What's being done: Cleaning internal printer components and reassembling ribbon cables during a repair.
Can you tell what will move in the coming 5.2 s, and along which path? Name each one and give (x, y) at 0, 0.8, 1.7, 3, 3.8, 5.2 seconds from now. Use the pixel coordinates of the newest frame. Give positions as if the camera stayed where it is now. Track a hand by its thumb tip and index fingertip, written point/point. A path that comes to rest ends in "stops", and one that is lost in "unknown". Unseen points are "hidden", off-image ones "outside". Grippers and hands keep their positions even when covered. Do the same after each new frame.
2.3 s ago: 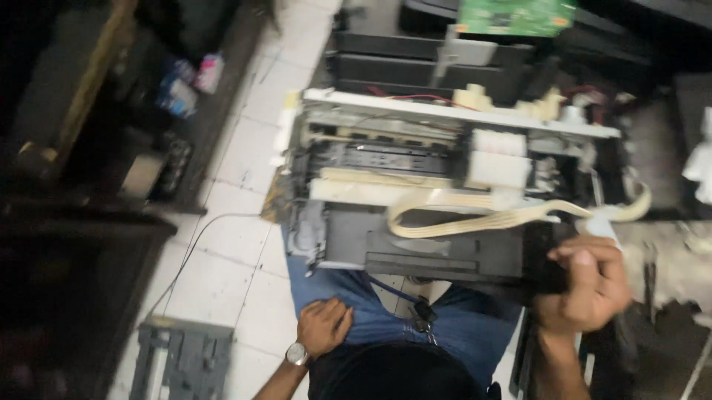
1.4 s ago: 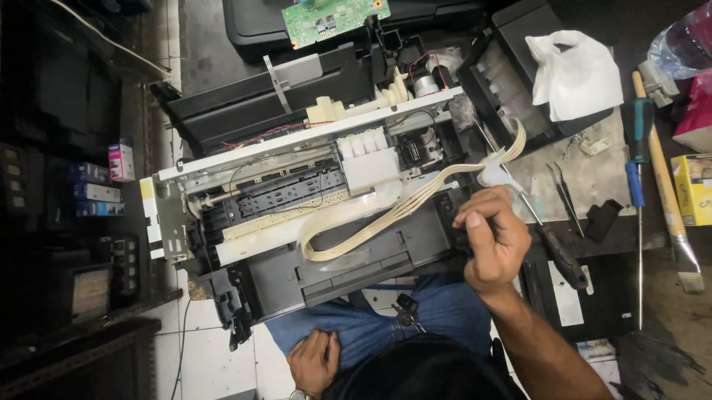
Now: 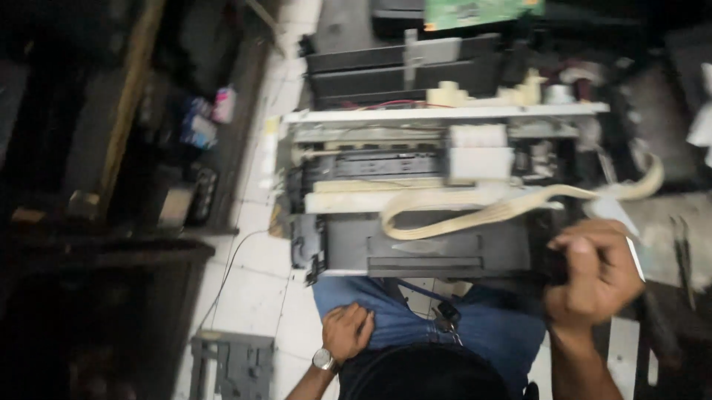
left hand: (372, 313)/(362, 325) (364, 316)/(358, 326) (366, 315)/(359, 326) (378, 312)/(363, 327) (339, 97)/(354, 112) (352, 102)/(346, 112)

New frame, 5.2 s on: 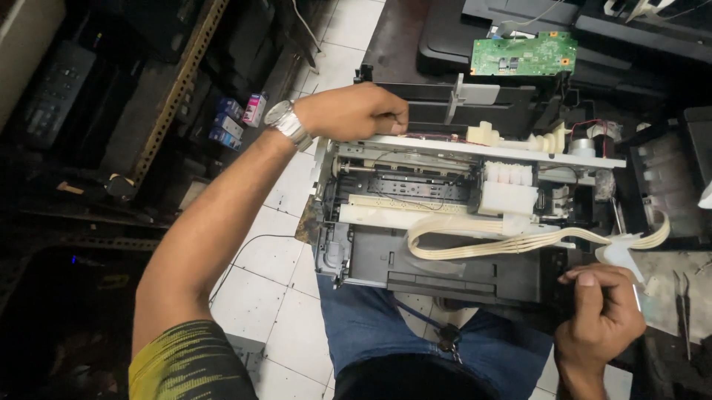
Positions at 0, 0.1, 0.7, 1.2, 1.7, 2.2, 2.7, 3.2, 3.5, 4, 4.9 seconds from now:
white print head carriage: (508, 189) (508, 189) (508, 189) (508, 189) (508, 189) (508, 189) (508, 189) (510, 201) (510, 207) (511, 218) (505, 193)
left hand: (400, 127)/(393, 135) (395, 127)/(399, 134) (408, 107)/(406, 117) (487, 132)/(463, 135) (488, 117)/(495, 127) (557, 134)/(540, 135) (563, 102)/(542, 99) (576, 174)/(577, 162) (561, 233)/(573, 216) (537, 282)/(552, 224) (547, 271)/(526, 224)
right hand: (589, 271)/(575, 281) (586, 271)/(572, 279) (587, 280)/(572, 283) (585, 267)/(568, 275) (572, 283)/(555, 291) (586, 262)/(565, 276) (594, 266)/(572, 273) (600, 286)/(592, 289) outside outside outside

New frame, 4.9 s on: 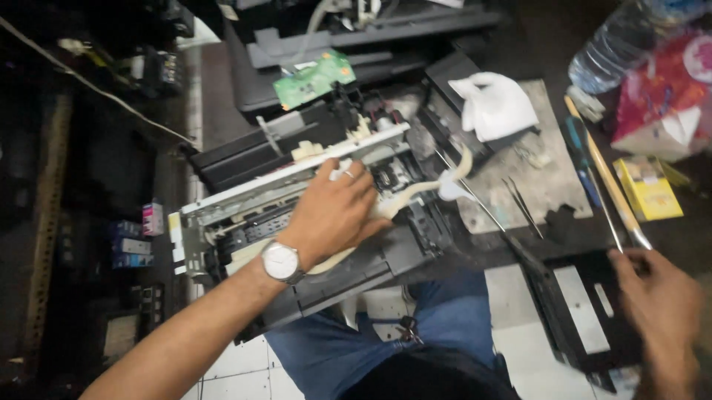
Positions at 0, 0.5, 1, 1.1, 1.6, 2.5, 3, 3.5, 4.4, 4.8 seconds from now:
long screwdriver with teal and black handle: (599, 194) (610, 199) (621, 203) (618, 189) (467, 274) (449, 253) (446, 248) stops
white print head carriage: (347, 183) (337, 182) (315, 194) (313, 194) stops
left hand: (392, 226)/(362, 200) (415, 232)/(364, 203) (416, 214)/(354, 223) (412, 205)/(368, 225) (433, 186)/(430, 213) (398, 159)/(400, 119) (402, 163)/(395, 123) (404, 163)/(395, 126) stops

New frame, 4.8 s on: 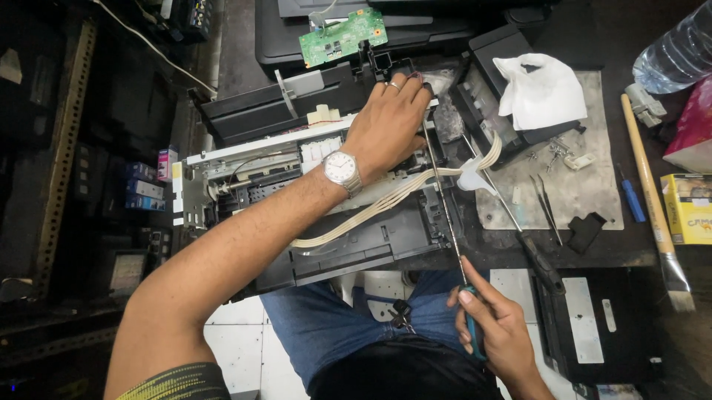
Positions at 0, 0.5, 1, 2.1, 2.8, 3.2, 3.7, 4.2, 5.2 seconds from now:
left hand: (423, 144)/(420, 107) (423, 144)/(420, 108) (422, 145)/(419, 108) (393, 118)/(414, 114) (392, 120)/(414, 113) (395, 120)/(413, 113) (396, 120)/(417, 116) (400, 119)/(420, 107) (400, 153)/(402, 158)
right hand: (462, 297)/(463, 257) (463, 298)/(464, 259) (462, 302)/(462, 261) (473, 296)/(469, 255) (485, 290)/(469, 251) (466, 290)/(474, 251) (462, 271)/(456, 273) (452, 254)/(459, 275) (458, 244)/(462, 246)

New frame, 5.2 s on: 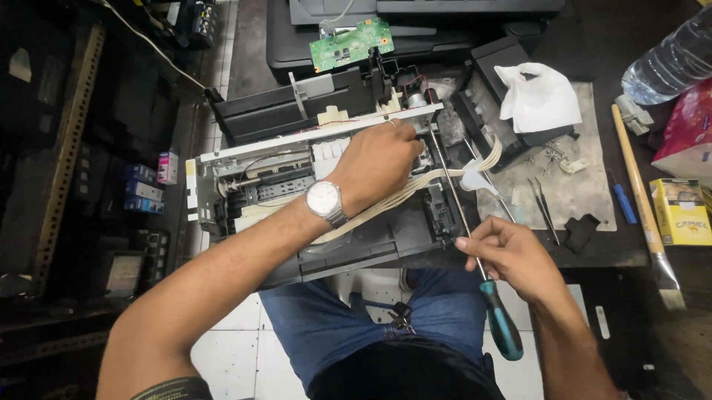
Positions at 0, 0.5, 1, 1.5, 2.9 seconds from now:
long screwdriver with teal and black handle: (468, 238) (476, 241) (477, 242) (479, 242) (485, 246)
left hand: (407, 154)/(409, 159) (427, 124)/(435, 121) (434, 120)/(436, 123) (437, 116)/(436, 122) (431, 129)/(439, 124)
right hand: (461, 242)/(465, 245) (466, 235)/(466, 240) (468, 233)/(464, 234) (470, 229)/(464, 233) (461, 224)/(475, 231)

